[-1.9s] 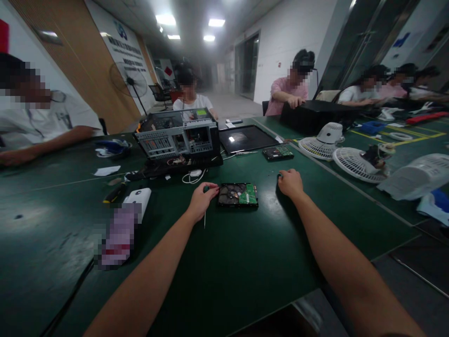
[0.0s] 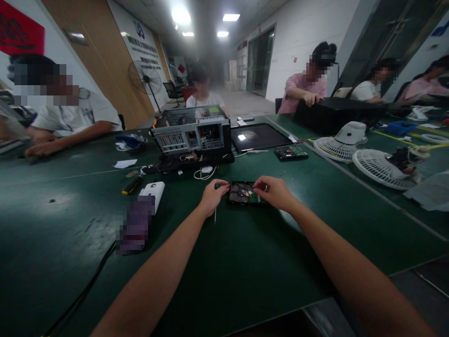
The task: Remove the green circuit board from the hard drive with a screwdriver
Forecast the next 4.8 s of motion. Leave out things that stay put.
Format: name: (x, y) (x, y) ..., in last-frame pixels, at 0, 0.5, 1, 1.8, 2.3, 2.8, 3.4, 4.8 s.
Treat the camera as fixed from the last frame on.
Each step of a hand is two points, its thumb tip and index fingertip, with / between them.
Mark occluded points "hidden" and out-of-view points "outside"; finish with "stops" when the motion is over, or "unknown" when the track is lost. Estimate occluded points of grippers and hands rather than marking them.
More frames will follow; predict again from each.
green-handled screwdriver: (216, 193) (216, 193) (218, 193) (228, 183) (236, 175) (241, 167) (237, 167) (240, 170)
right hand: (257, 189)/(256, 188) (253, 197)/(249, 196) (252, 197)/(250, 197) (251, 197)/(249, 196) (254, 194)/(252, 193) (261, 189)/(258, 189) (249, 193)/(249, 194) (261, 186)/(259, 185)

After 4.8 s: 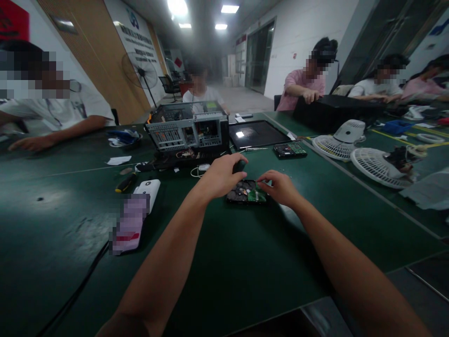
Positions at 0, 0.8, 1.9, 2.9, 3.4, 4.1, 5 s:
right hand: (259, 184)/(257, 183) (252, 190)/(252, 190) (252, 193)/(251, 193) (254, 194)/(253, 194) (251, 194)/(251, 194) (256, 185)/(255, 177) (255, 190)/(254, 180)

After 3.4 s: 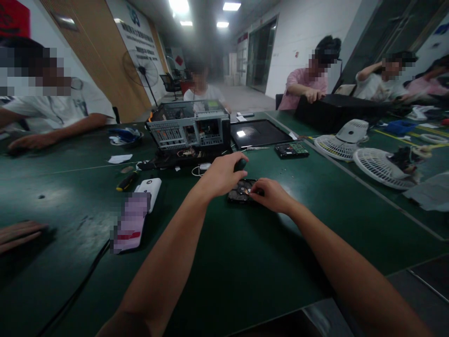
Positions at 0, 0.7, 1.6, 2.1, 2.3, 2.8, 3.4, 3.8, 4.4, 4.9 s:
green-handled screwdriver: (239, 167) (241, 165) (242, 170) (242, 170) (243, 171) (245, 172) (246, 172) (251, 170) (255, 177) (253, 173)
left hand: (246, 172)/(251, 160) (249, 171)/(250, 161) (249, 173)/(254, 164) (249, 174)/(254, 164) (250, 174)/(255, 164) (254, 175)/(260, 162) (254, 176)/(259, 163) (251, 173)/(262, 159) (261, 166)/(262, 164) (253, 165)/(258, 164)
right hand: (252, 194)/(252, 194) (257, 185)/(256, 177) (257, 190)/(255, 180) (256, 190)/(255, 179) (256, 190)/(255, 180) (256, 190)/(255, 180) (257, 190)/(255, 180) (256, 190)/(255, 179) (256, 190)/(261, 180) (256, 190)/(260, 180)

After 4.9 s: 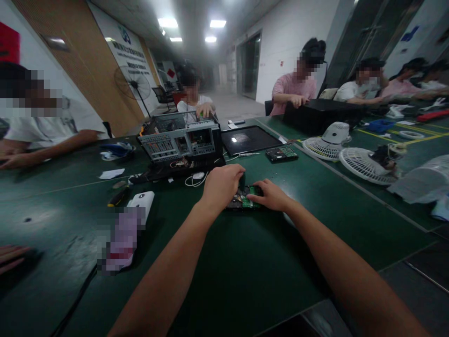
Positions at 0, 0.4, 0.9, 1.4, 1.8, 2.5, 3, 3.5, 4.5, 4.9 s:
left hand: (241, 173)/(246, 171) (250, 176)/(250, 175) (251, 176)/(248, 174) (241, 172)/(247, 170) (246, 175)/(245, 174) (247, 174)/(245, 172) (246, 176)/(248, 173) (248, 175)/(246, 172) (251, 176)/(244, 173) (247, 174)/(248, 170)

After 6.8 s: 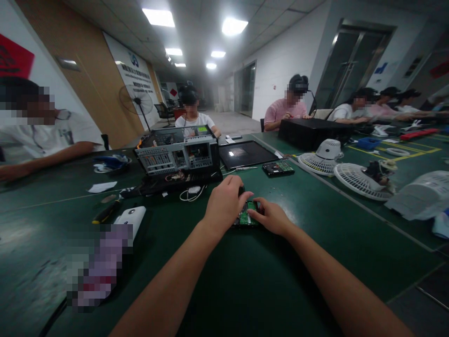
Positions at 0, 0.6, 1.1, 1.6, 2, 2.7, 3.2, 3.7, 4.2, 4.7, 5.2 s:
left hand: (249, 191)/(244, 187) (245, 191)/(242, 187) (242, 190)/(242, 186) (247, 191)/(241, 188) (247, 190)/(242, 189) (246, 190)/(241, 188) (240, 188)/(243, 187) (245, 191)/(242, 188) (239, 188)/(239, 186) (239, 188)/(244, 186) (247, 191)/(238, 189)

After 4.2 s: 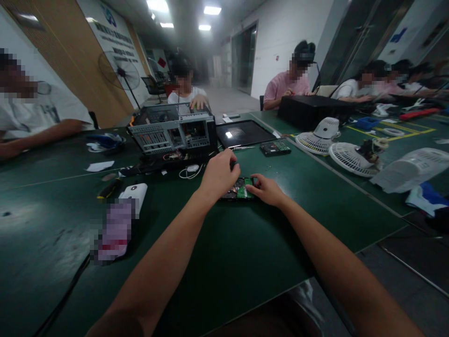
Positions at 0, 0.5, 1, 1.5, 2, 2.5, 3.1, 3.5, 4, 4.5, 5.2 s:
left hand: (237, 164)/(237, 162) (238, 164)/(242, 162) (245, 166)/(236, 164) (241, 164)/(242, 162) (243, 167)/(241, 163) (242, 166)/(239, 162) (240, 166)/(242, 162) (245, 168)/(237, 163) (237, 165)/(240, 160) (242, 166)/(238, 163) (242, 166)/(244, 162)

